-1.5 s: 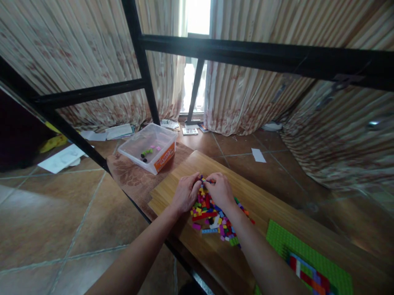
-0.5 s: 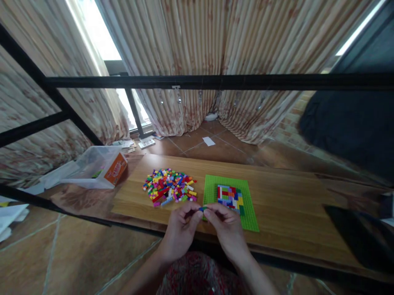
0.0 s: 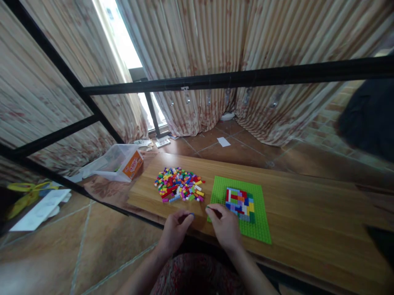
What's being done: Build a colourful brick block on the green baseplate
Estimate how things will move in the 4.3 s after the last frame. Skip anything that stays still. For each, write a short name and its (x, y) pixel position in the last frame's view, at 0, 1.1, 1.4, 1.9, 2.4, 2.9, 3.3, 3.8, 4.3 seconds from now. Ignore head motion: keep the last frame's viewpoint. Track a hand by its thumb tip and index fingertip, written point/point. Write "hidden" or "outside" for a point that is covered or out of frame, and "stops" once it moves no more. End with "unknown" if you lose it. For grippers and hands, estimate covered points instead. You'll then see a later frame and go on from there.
long red brick: (171, 191) (171, 191) (172, 190) (229, 232) (258, 223) (253, 215) (257, 199) (248, 198) (248, 198)
left hand: (195, 214)/(194, 220) (168, 194)/(170, 189) (172, 194)/(173, 193) (223, 230)/(226, 236) (221, 216)/(225, 208) (223, 216)/(227, 203) stops
right hand: (207, 207)/(205, 208) (195, 202)/(191, 203) (197, 207)/(192, 204) (235, 234)/(230, 230) (264, 228)/(263, 228) (260, 220)/(259, 219) (264, 204)/(262, 205) (248, 201)/(250, 203) (255, 195)/(252, 193)

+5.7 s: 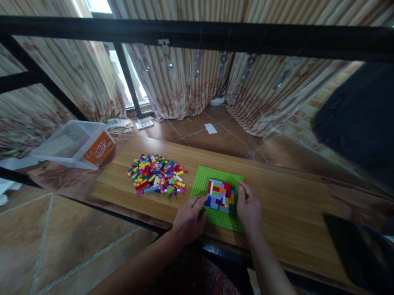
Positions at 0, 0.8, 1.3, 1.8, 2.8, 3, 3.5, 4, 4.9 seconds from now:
magenta brick: (140, 193) (140, 193) (140, 193) (140, 194) (220, 211) (224, 206) (227, 192) stops
left hand: (204, 213)/(208, 198) (204, 217)/(209, 201) (133, 200)/(135, 192) (140, 196)/(142, 195) (223, 212)/(220, 213) (225, 211)/(226, 210) (219, 200)/(225, 193) (223, 200)/(226, 193) (224, 201)/(227, 193)
right hand: (240, 188)/(236, 183) (229, 192)/(230, 185) (242, 192)/(245, 186) (242, 204)/(243, 198) (221, 219)/(220, 210) (225, 214)/(224, 203) (229, 196)/(228, 189) (227, 199)/(228, 189) (229, 195)/(225, 191)

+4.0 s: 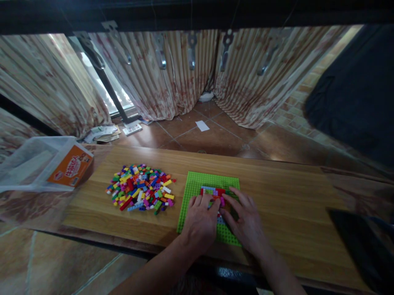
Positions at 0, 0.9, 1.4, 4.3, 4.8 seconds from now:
lime green brick: hidden hidden hidden (165, 200) (200, 223)
right hand: (222, 209)/(223, 196) (224, 203)/(219, 198) (224, 201)/(218, 201) (167, 204)/(167, 198) (202, 231)/(199, 219)

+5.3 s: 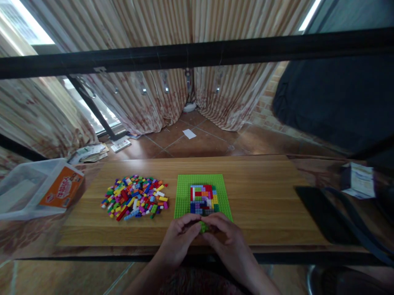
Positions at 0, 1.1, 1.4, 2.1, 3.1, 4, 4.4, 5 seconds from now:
lime green brick: (204, 226) (214, 188) (214, 188) (214, 187) hidden hidden hidden hidden
left hand: (203, 225)/(207, 222) (187, 216)/(192, 209) (187, 216)/(192, 210) (188, 218)/(193, 211) (188, 222)/(194, 213) (149, 208)/(152, 204) (150, 201)/(153, 203) (206, 221)/(208, 227)
right hand: (203, 235)/(198, 222) (215, 191)/(213, 185) stops

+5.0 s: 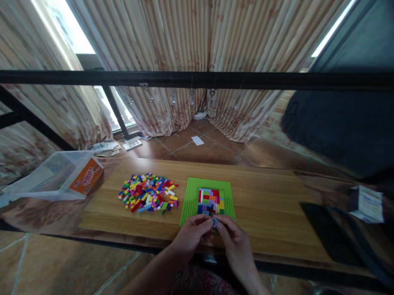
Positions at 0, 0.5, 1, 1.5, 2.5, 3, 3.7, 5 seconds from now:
small light blue brick: (214, 221) (225, 200) stops
left hand: (216, 220)/(216, 226) (197, 211)/(200, 207) (197, 212)/(201, 209) (197, 212)/(201, 210) (196, 213)/(201, 211) (196, 216)/(201, 213) (197, 217)/(201, 213) (200, 217)/(204, 208)
right hand: (218, 224)/(213, 219) (225, 200)/(223, 199) (224, 201)/(223, 199) (226, 197)/(225, 197) (227, 190)/(226, 198) (230, 194)/(229, 202) (229, 202)/(230, 201) (227, 199)/(227, 200)

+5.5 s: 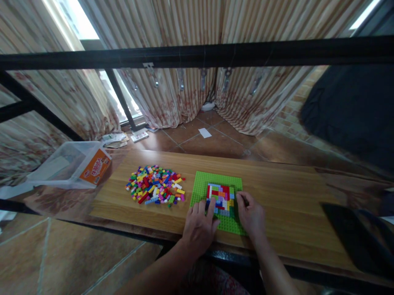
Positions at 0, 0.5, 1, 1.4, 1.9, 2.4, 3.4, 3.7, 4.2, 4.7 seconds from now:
long light blue brick: (151, 201) (151, 201) (153, 202) (151, 201) (212, 228) (224, 226) (227, 205) (225, 203) (224, 200) (223, 200)
left hand: (216, 221)/(215, 200) (211, 223)/(210, 203) (147, 207)/(151, 201) (147, 206)/(150, 204) (205, 228)/(210, 229) (211, 225)/(218, 223) (204, 218)/(210, 210) stops
right hand: (238, 195)/(236, 196) (238, 197)/(238, 197) (239, 199)/(239, 198) (238, 198)/(239, 197) (223, 228)/(219, 218) (232, 230)/(227, 227) (229, 212)/(229, 208) (227, 211)/(227, 207) (225, 207)/(225, 204) (221, 207)/(222, 202)

